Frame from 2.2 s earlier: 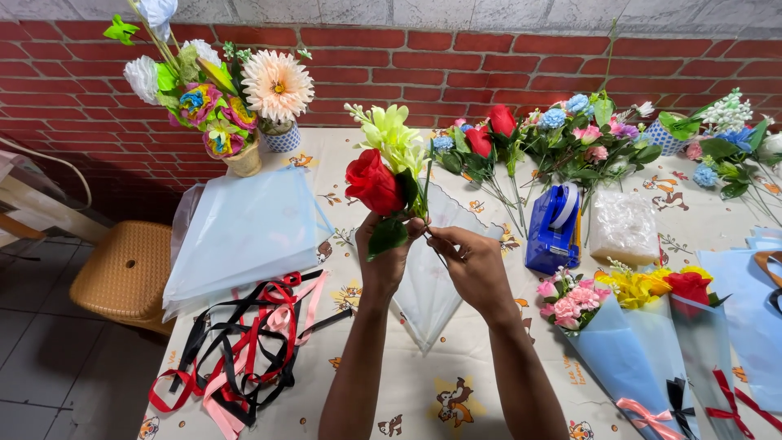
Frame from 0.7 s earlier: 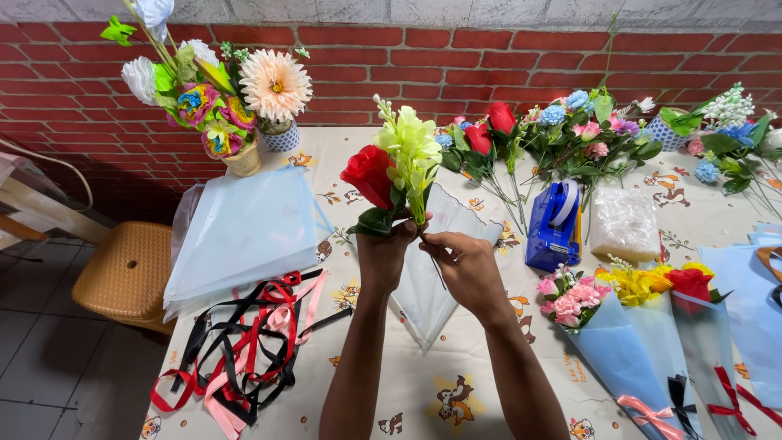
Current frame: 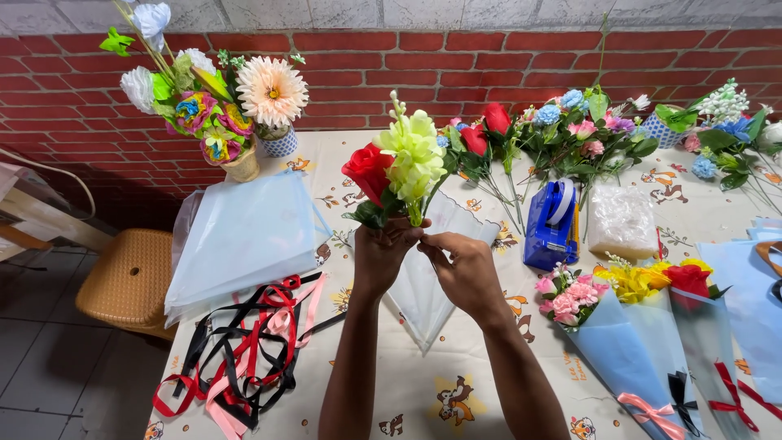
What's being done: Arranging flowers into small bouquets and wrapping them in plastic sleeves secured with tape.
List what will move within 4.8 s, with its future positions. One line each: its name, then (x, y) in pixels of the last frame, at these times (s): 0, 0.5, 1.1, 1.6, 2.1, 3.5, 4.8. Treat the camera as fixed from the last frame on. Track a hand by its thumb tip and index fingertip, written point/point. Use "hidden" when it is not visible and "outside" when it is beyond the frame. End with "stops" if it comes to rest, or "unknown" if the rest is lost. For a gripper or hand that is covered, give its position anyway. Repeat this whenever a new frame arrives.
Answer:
red rose and pale green flower bunch: (393, 171) (394, 169) (387, 173) (408, 168) (380, 160) (389, 156) (378, 164)
left hand: (423, 230)/(422, 224) (422, 228)/(425, 220) (428, 230)/(430, 229) (428, 225)/(433, 223) (410, 219)/(417, 214) (413, 221)/(420, 213) (403, 237)/(408, 230)
right hand: (425, 247)/(416, 242) (428, 246)/(420, 243) (429, 244)/(420, 246) (427, 247)/(422, 246) (419, 257)/(416, 252) (425, 265)/(422, 266) (414, 271)/(409, 281)

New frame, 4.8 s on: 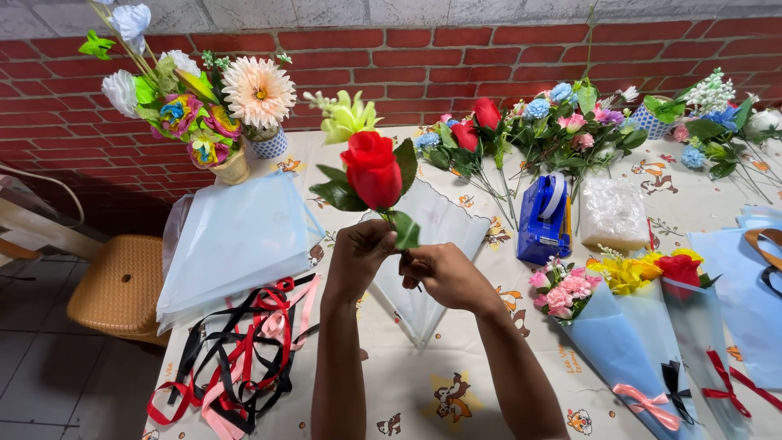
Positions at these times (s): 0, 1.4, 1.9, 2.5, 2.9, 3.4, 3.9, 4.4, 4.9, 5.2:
red rose and pale green flower bunch: (368, 163) (336, 172) (332, 173) (347, 167) (350, 167) (361, 165) (365, 166) (369, 170) (372, 167) (389, 168)
pale green flower sprig: hidden hidden hidden hidden hidden (500, 146) (512, 154) (514, 126) (452, 103) (445, 125)
left hand: (395, 235)/(400, 228) (391, 222)/(394, 220) (384, 218)/(387, 219) (390, 220)/(393, 221) (391, 220)/(394, 221) (396, 223)/(399, 223) (398, 224)/(401, 222) (402, 229)/(400, 232) (405, 225)/(408, 228) (415, 235)/(415, 238)
right hand: (407, 269)/(402, 280) (404, 265)/(404, 265) (477, 213)/(475, 209) (497, 193)/(514, 176) (506, 198)/(499, 195) (514, 173)/(516, 167) (548, 146)/(551, 147) (564, 146)/(562, 142) (492, 182)/(483, 177) (440, 217)/(437, 213)

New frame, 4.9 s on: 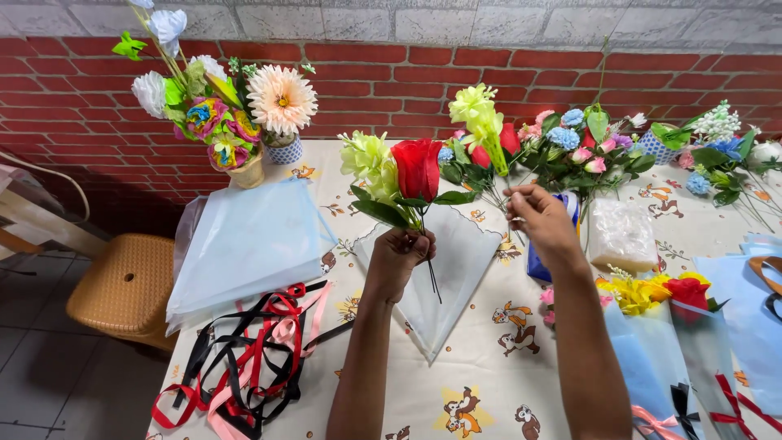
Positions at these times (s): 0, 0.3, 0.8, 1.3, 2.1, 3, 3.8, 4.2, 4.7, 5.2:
red rose and pale green flower bunch: (398, 177) (416, 179) (448, 193) (434, 186) (439, 181) (400, 189) (390, 192) (405, 200) (405, 197) (397, 195)
pale green flower sprig: (479, 120) (471, 140) (470, 133) (458, 130) (422, 129) (386, 136) (383, 141) (415, 143) (420, 141) (406, 138)
left hand: (428, 235)/(430, 238) (438, 245)/(438, 249) (450, 254)/(449, 255) (446, 242)/(436, 224) (443, 238)/(445, 236) (439, 239)/(440, 240) (437, 250)/(440, 255) (444, 256)/(444, 261) (442, 257)/(443, 265) (438, 253)/(436, 257)
right hand: (515, 197)/(506, 192) (463, 229)/(459, 225) (448, 240)/(449, 231) (449, 236)/(447, 231) (450, 239)/(452, 235) (433, 267)/(439, 262) (433, 276)/(433, 284) (428, 288)/(430, 288) (421, 282)/(423, 286) (427, 279)/(425, 287)

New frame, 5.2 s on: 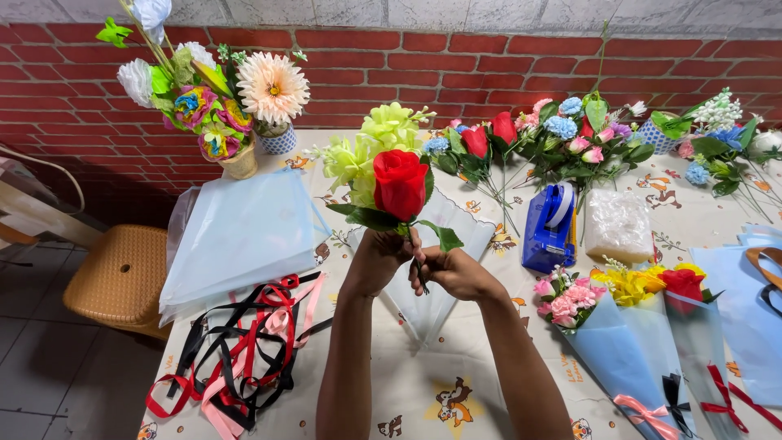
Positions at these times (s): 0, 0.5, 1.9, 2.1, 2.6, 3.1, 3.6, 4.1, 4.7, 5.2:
red rose and pale green flower bunch: (384, 187) (385, 187) (480, 166) (479, 176) (479, 173) (498, 159) (475, 159) (491, 150) stops
pale green flower sprig: (392, 128) (389, 128) (520, 121) (527, 135) (526, 137) (541, 128) (526, 130) (546, 124) stops
left hand: (425, 246)/(423, 249) (415, 240)/(419, 254) (454, 237)/(463, 240) (459, 244)/(466, 255) (452, 244)/(460, 255) (465, 246)/(477, 253) (449, 247)/(459, 256) (472, 249)/(477, 250) (455, 246)/(464, 247) (473, 242)/(467, 246)
right hand: (416, 272)/(414, 280) (410, 263)/(403, 280) (460, 227)/(447, 228) (453, 236)/(450, 249) (455, 229)/(449, 236) (468, 219)/(461, 218) (448, 220)/(443, 225) (470, 218)/(461, 233) (472, 223)/(464, 218) (475, 220)/(468, 214)

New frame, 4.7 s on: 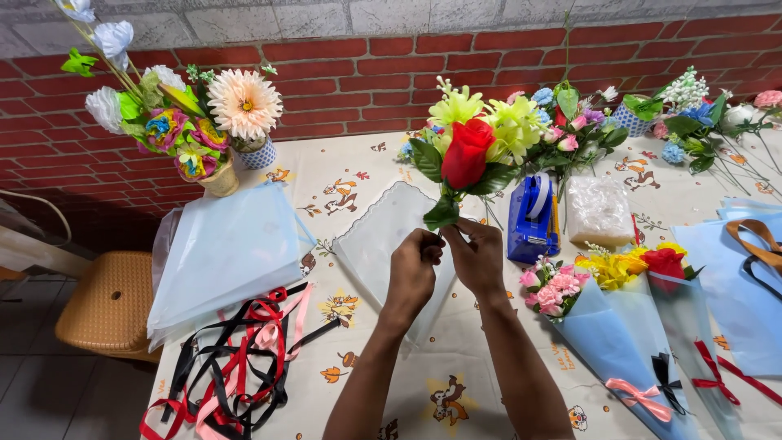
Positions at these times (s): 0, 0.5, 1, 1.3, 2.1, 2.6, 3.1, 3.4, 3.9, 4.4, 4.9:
red rose and pale green flower bunch: (462, 149) (462, 146) (457, 145) (446, 150) (460, 150) (427, 142) (438, 147) (437, 147) (440, 147) (429, 142) (415, 138)
pale green flower sprig: (512, 127) (509, 124) (496, 126) (492, 122) (505, 126) (467, 114) (477, 120) (474, 121) (480, 120) (461, 111) (464, 100)
purple flower sprig: (593, 116) (593, 116) (593, 116) (593, 116) (593, 116) (593, 116) (593, 116) (593, 109) (617, 98) (542, 38) (516, 61)
left hand: (433, 245)/(441, 245) (447, 240)/(443, 244) (444, 246)/(448, 241) (439, 244)/(443, 245) (436, 232)/(449, 247) (417, 232)/(433, 238) (420, 233)/(437, 241) (420, 231)/(434, 240) (421, 232)/(436, 240) (418, 230)/(428, 232) (408, 233)/(416, 230)
right hand: (449, 221)/(441, 217) (451, 218)/(443, 212) (441, 214)/(429, 224) (443, 224)/(434, 235) (429, 220)/(426, 244) (578, 166)/(568, 169) (565, 174)/(567, 175) (571, 171)/(568, 175) (595, 148)/(602, 141) (540, 150)/(541, 132) (455, 195)/(453, 188)

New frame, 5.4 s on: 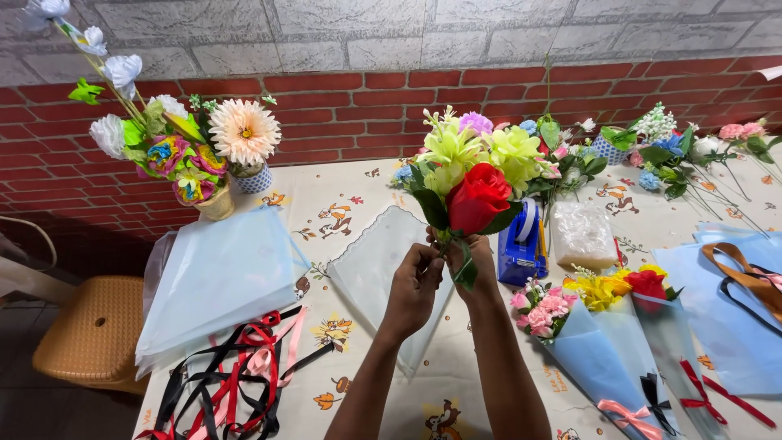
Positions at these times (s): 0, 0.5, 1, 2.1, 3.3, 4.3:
red rose and pale green flower bunch: (468, 187) (397, 165) (394, 177) (426, 176) (378, 171) (424, 192)
pale green flower sprig: (514, 155) (431, 126) (424, 131) (461, 138) (402, 231) (393, 236)
purple flower sprig: (475, 125) (548, 120) (469, 145) (482, 169) (449, 226) (452, 142)
left hand: (436, 258)/(441, 262) (410, 246)/(414, 249) (413, 249)/(414, 251) (429, 256)/(429, 255) (392, 247)/(392, 249) (426, 259)/(425, 257)
right hand: (437, 230)/(432, 224) (473, 217)/(476, 208) (428, 240)/(429, 228) (428, 243)/(427, 237) (416, 268)/(419, 267) (425, 247)/(432, 237)

